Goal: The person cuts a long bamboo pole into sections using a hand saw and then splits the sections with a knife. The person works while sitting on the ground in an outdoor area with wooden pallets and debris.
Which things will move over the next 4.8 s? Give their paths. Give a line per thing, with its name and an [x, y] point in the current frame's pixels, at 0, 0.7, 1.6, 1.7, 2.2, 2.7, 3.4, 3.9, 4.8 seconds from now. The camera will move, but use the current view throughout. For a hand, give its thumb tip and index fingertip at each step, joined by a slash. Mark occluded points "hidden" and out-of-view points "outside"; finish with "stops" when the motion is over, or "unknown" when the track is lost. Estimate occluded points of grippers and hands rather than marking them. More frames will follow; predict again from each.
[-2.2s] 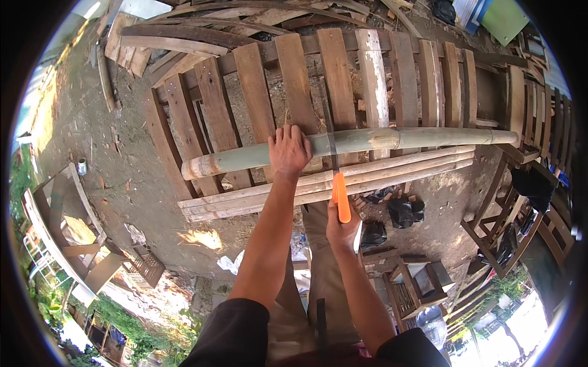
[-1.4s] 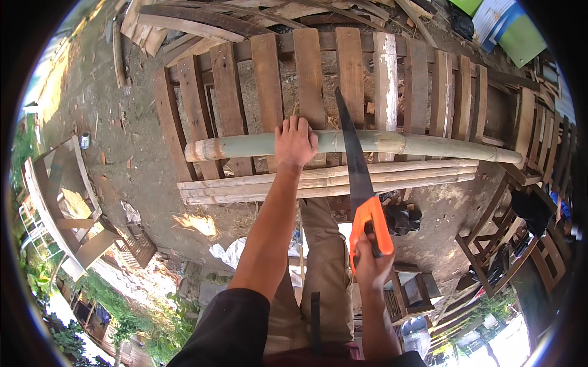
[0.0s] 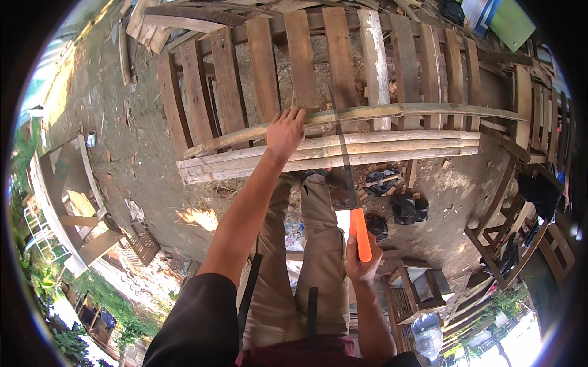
hand saw with orange handle: [353, 197] [354, 204] [352, 183] [359, 214] [365, 204] [413, 193] [349, 75] [350, 73] [308, 72]
long split bamboo pole: [354, 114] [355, 117] [358, 120] [356, 121] [359, 118] [358, 117] [384, 136] [386, 136] [383, 140]
left hand: [303, 127]/[300, 116] [302, 126]/[304, 115] [299, 133]/[303, 116] [299, 133]/[301, 116] [302, 124]/[301, 113] [301, 137]/[285, 113] [299, 175]/[289, 145] [296, 173]/[288, 145] [305, 188]/[297, 193]
right hand: [352, 237]/[352, 238] [357, 254]/[357, 262] [354, 232]/[353, 236] [362, 256]/[361, 261] [366, 252]/[363, 259] [396, 241]/[392, 247] [348, 131]/[350, 123] [345, 130]/[349, 120] [339, 122]/[342, 114]

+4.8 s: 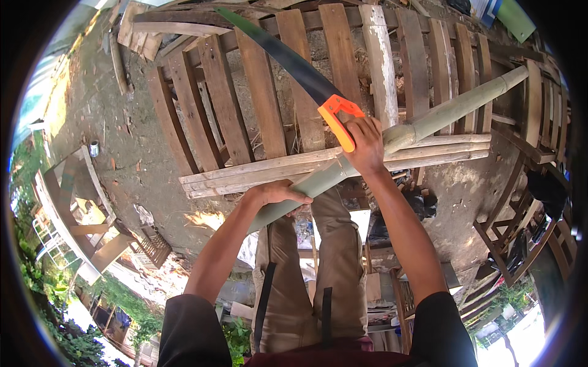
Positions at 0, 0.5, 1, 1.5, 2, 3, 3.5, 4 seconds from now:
hand saw with orange handle: [308, 79] [303, 75] [304, 88] [299, 93] [393, 108] [458, 183] [401, 165] [398, 202]
long split bamboo pole: [390, 140] [389, 135] [392, 136] [438, 114] [428, 131] stops
short green bamboo section: hidden hidden hidden [247, 180] [255, 147] [265, 130] stops
left hand: [310, 201]/[303, 204] [306, 197]/[305, 204] [296, 186]/[298, 215] [274, 180]/[260, 181] [277, 160]/[260, 141] [334, 173]/[331, 150] [348, 174]/[354, 165] [237, 177]/[225, 167]
right hand: [343, 132]/[347, 125] [336, 126]/[338, 115] [343, 143]/[342, 132] [342, 147]/[341, 135] [372, 150]/[381, 150] [435, 189]/[435, 189] [380, 156]/[388, 158] [400, 151]/[399, 155]

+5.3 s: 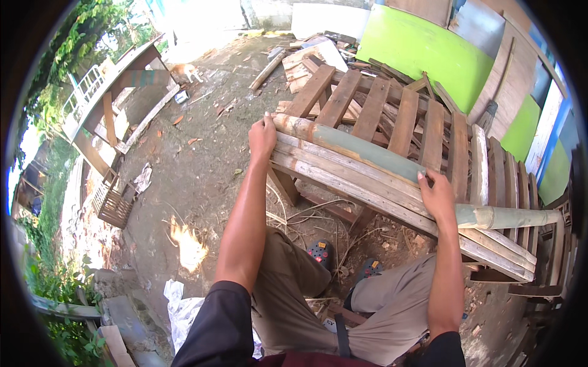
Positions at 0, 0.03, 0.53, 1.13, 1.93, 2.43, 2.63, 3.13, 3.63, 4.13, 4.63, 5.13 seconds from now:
long split bamboo pole: [505, 217] [505, 217] [505, 217] [509, 220] [481, 215] [463, 196] [456, 198] [456, 192] [464, 209] [461, 203] stops
short green bamboo section: [349, 145] [350, 145] [351, 133] stops
wooden-handled hammer: [419, 327] [419, 327] [419, 327] [419, 327] [419, 327] [419, 327] [419, 327] [419, 327] [419, 327] [419, 327] [414, 320] [401, 338]
left hand: [268, 113]/[271, 121] [270, 113]/[271, 121] [282, 109]/[264, 106] [437, 221]/[445, 183] [369, 208]/[379, 176] [321, 139]/[324, 123] [310, 120]/[316, 112] [321, 115]/[322, 117] [405, 169]/[400, 155] [446, 345]/[446, 341] [433, 339]/[434, 334] [428, 334]/[430, 329]
right hand: [419, 176]/[426, 173] [419, 175]/[426, 174] [433, 169]/[442, 162] [444, 227]/[468, 197] [472, 229]/[492, 205] [469, 219]/[493, 199] [462, 223]/[489, 205] [471, 222]/[489, 206] [486, 247]/[493, 243] [417, 334]/[414, 334] [409, 319]/[404, 324] [395, 333]/[389, 335]

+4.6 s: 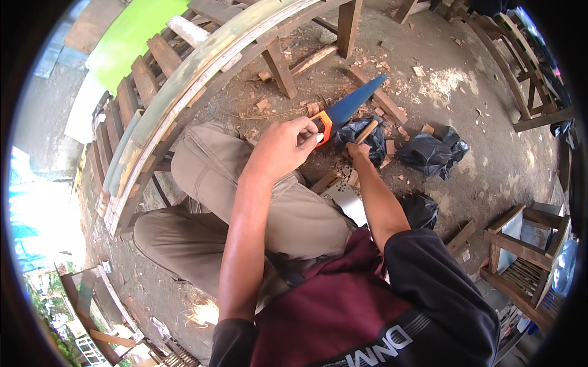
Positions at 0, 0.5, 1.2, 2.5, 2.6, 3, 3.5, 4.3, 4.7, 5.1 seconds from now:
long split bamboo pole: [198, 66] [198, 66] [198, 66] [189, 78] [189, 79] [184, 82] [158, 94] [103, 283] [136, 291] [125, 322]
wooden-handled hammer: [363, 136] [371, 158] hidden hidden hidden hidden hidden hidden hidden hidden
left hand: [330, 136]/[325, 132] [308, 142]/[306, 137] [102, 275]/[98, 266] [168, 294]/[168, 289] [167, 303]/[166, 298] [169, 331]/[166, 325] [164, 332]/[160, 326] outside outside outside
right hand: [358, 141]/[364, 148] [361, 164]/[362, 171] [159, 209]/[154, 201] [155, 96]/[160, 78] [155, 98]/[164, 84] [152, 128]/[144, 105] [138, 147]/[125, 119] [145, 338]/[125, 327] [160, 310]/[141, 311] [135, 302]/[118, 306]

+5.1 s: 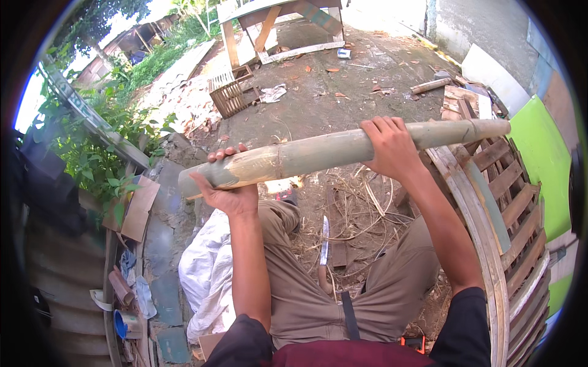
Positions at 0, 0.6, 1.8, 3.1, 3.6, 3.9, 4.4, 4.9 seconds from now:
long split bamboo pole: [354, 146] [260, 159] [261, 169] [235, 160] [230, 162] [231, 162] [222, 161] [181, 141]
long knife with wooden handle: [324, 252] [324, 252] [307, 210] [301, 185] [312, 219] [305, 178] [331, 190] [324, 143]
left hand: [187, 174]/[212, 160] [167, 169]/[179, 166] [174, 182]/[185, 175] [180, 159]/[187, 160] [178, 161]/[185, 162] [179, 161]/[186, 162] [154, 156]/[168, 153] [67, 122]/[91, 113]
right hand: [363, 156]/[365, 128] [323, 210]/[330, 210] [315, 227]/[320, 221] [316, 193]/[324, 185] [330, 210]/[335, 202] [325, 189]/[328, 183] [353, 192]/[366, 186] [360, 168]/[369, 175]

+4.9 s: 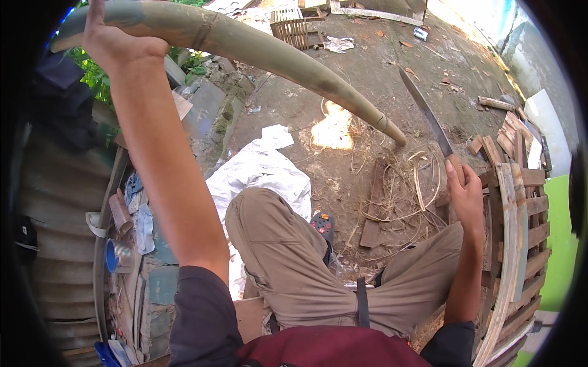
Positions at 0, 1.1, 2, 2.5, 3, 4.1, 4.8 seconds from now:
long split bamboo pole: [262, 50] [260, 137] [258, 147] [252, 149] [257, 146] [253, 145] [256, 150]
long knife with wooden handle: [434, 124] [345, 151] [368, 164] [319, 177] [363, 161] [338, 162] [369, 163]
right hand: [448, 165]/[450, 175] [357, 180]/[370, 178] [363, 202]/[370, 201] [351, 206]/[361, 202] [357, 196]/[367, 198] [363, 197]/[368, 194] [371, 193]/[376, 192]

